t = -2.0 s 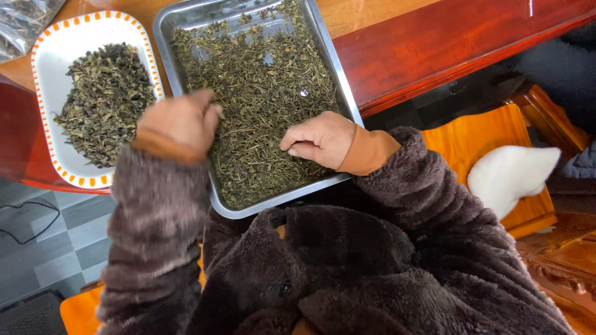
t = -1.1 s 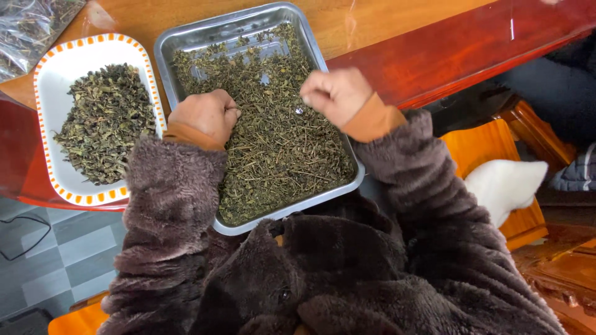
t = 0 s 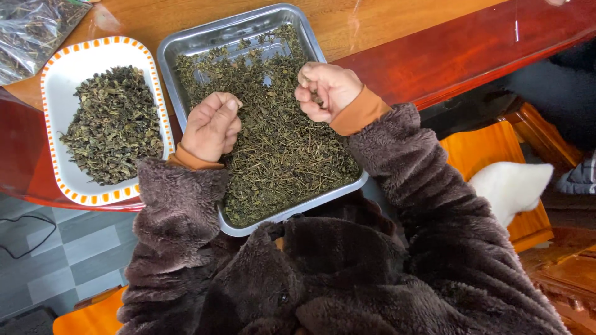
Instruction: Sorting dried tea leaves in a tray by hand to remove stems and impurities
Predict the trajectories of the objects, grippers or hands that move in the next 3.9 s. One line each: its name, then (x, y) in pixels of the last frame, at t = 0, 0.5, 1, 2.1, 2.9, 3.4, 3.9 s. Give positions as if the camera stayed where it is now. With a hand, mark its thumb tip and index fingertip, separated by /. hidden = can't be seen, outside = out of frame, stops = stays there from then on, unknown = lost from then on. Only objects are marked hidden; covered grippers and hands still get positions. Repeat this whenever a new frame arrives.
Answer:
left hand: (233, 102)/(238, 109) (213, 97)/(222, 101) (216, 97)/(231, 105) (218, 97)/(237, 106) (221, 98)/(239, 107) (227, 100)/(242, 109) (286, 129)/(284, 132)
right hand: (302, 76)/(309, 87) (268, 113)/(265, 116) (271, 108)/(272, 114) (307, 89)/(304, 95) (300, 150)/(294, 153) (294, 123)/(292, 121) (307, 91)/(315, 96)

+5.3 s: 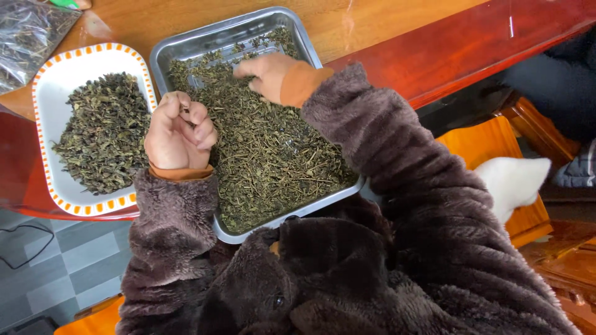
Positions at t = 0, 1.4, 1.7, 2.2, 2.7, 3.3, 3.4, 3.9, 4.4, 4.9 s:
left hand: (172, 99)/(184, 103) (218, 135)/(215, 136) (245, 132)/(247, 126) (244, 165)/(251, 161) (234, 159)/(235, 152) (228, 154)/(226, 147) (228, 155)/(227, 147) (222, 170)/(203, 193) (218, 172)/(218, 152) (221, 170)/(219, 154)
right hand: (254, 92)/(238, 89) (299, 114)/(288, 109) (279, 124)/(262, 115) (290, 149)/(285, 150) (270, 151)/(266, 153) (271, 157)/(262, 148) (263, 188)/(246, 181) (279, 122)/(269, 114) (260, 173)/(257, 165) (269, 122)/(268, 131)

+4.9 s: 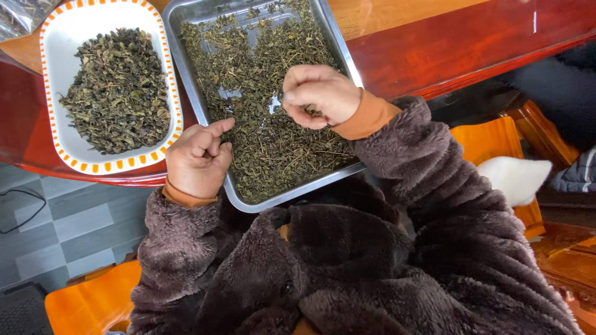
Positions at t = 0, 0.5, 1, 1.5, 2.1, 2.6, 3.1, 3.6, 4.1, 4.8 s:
loose dried tea leaves with stems: (266, 104) (267, 104) (267, 105) (267, 105) (275, 104) (282, 102) (279, 100) stops
small handful of dried tea leaves: (312, 111) hidden hidden hidden (357, 104) (363, 106) (362, 107) (360, 108) (358, 109) hidden
left hand: (229, 142)/(230, 124) (229, 142)/(230, 135) (229, 142)/(212, 163) (232, 141)/(230, 146) (302, 164)/(304, 147) (289, 137)/(291, 139) (290, 129)/(290, 131) (283, 116)/(287, 111) (241, 87)/(245, 89) (221, 97)/(231, 98)
right hand: (286, 93)/(285, 103) (276, 128)/(276, 129) (284, 94)/(279, 97) (283, 110)/(286, 119) (323, 105)/(325, 105) (327, 106)/(332, 105) (329, 107)/(331, 106) (327, 108)/(330, 108) (325, 110)/(326, 109) (279, 132)/(279, 128)

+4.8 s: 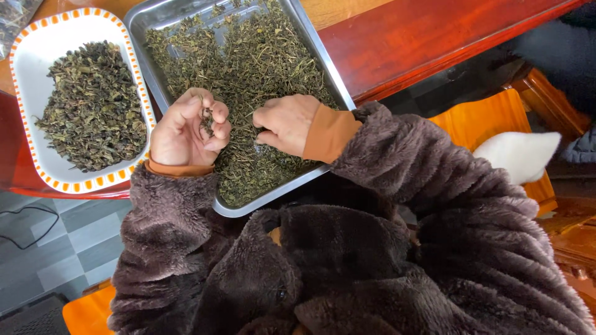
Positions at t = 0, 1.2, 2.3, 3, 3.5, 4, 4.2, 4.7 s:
left hand: (196, 104)/(207, 104) (192, 95)/(213, 119) (245, 128)/(253, 108) (274, 143)/(276, 146) (283, 141)/(275, 142) (268, 132)/(265, 131) (263, 134)/(265, 135) (283, 151)/(285, 151)
right hand: (259, 133)/(260, 129) (274, 121)/(275, 126) (293, 150)/(294, 149) (293, 99)/(298, 108) (315, 120)/(318, 122) (293, 100)/(286, 102) (294, 126)/(290, 133) (308, 125)/(306, 132)

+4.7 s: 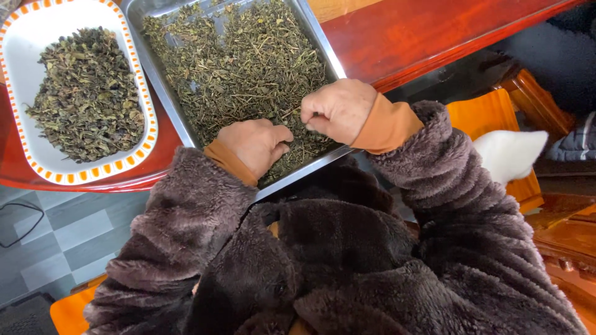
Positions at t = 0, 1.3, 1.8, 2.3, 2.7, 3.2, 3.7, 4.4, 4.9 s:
left hand: (284, 145)/(285, 145) (229, 107)/(232, 115) (220, 109)/(221, 118) (228, 111)/(239, 99) (261, 112)/(267, 109) (266, 113)/(268, 115) (228, 101)/(235, 99) (263, 125)/(267, 121) (263, 125)/(267, 123)
right hand: (310, 119)/(307, 125) (312, 99)/(307, 96) (293, 113)/(292, 116) (301, 97)/(297, 99) (285, 114)/(282, 117) (302, 89)/(304, 91) (277, 113)/(270, 116) (277, 121)/(279, 119) (294, 95)/(289, 99)

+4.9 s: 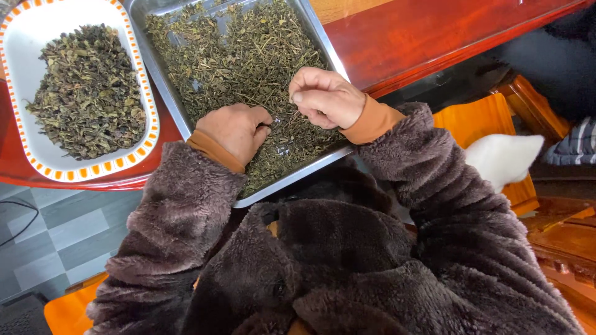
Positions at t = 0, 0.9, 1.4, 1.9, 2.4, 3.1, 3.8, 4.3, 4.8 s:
small handful of dried tea leaves: hidden hidden hidden (220, 135) (211, 117) hidden hidden hidden (195, 115)
small handful of dried tea leaves: hidden hidden hidden hidden hidden (325, 103) hidden hidden (309, 108)
left hand: (265, 125)/(268, 123) (267, 129)/(263, 133) (255, 120)/(258, 118) (227, 109)/(235, 110) (252, 107)/(247, 102) (254, 121)/(255, 118) (258, 121)/(251, 120) (236, 105)/(228, 106) (187, 97)/(194, 91)
right hand: (297, 95)/(291, 99) (292, 123)/(283, 121) (287, 123)/(284, 125) (294, 93)/(289, 99) (263, 128)/(262, 123) (302, 82)/(306, 95) (306, 80)/(304, 84) (260, 89)/(271, 87) (284, 93)/(276, 99)

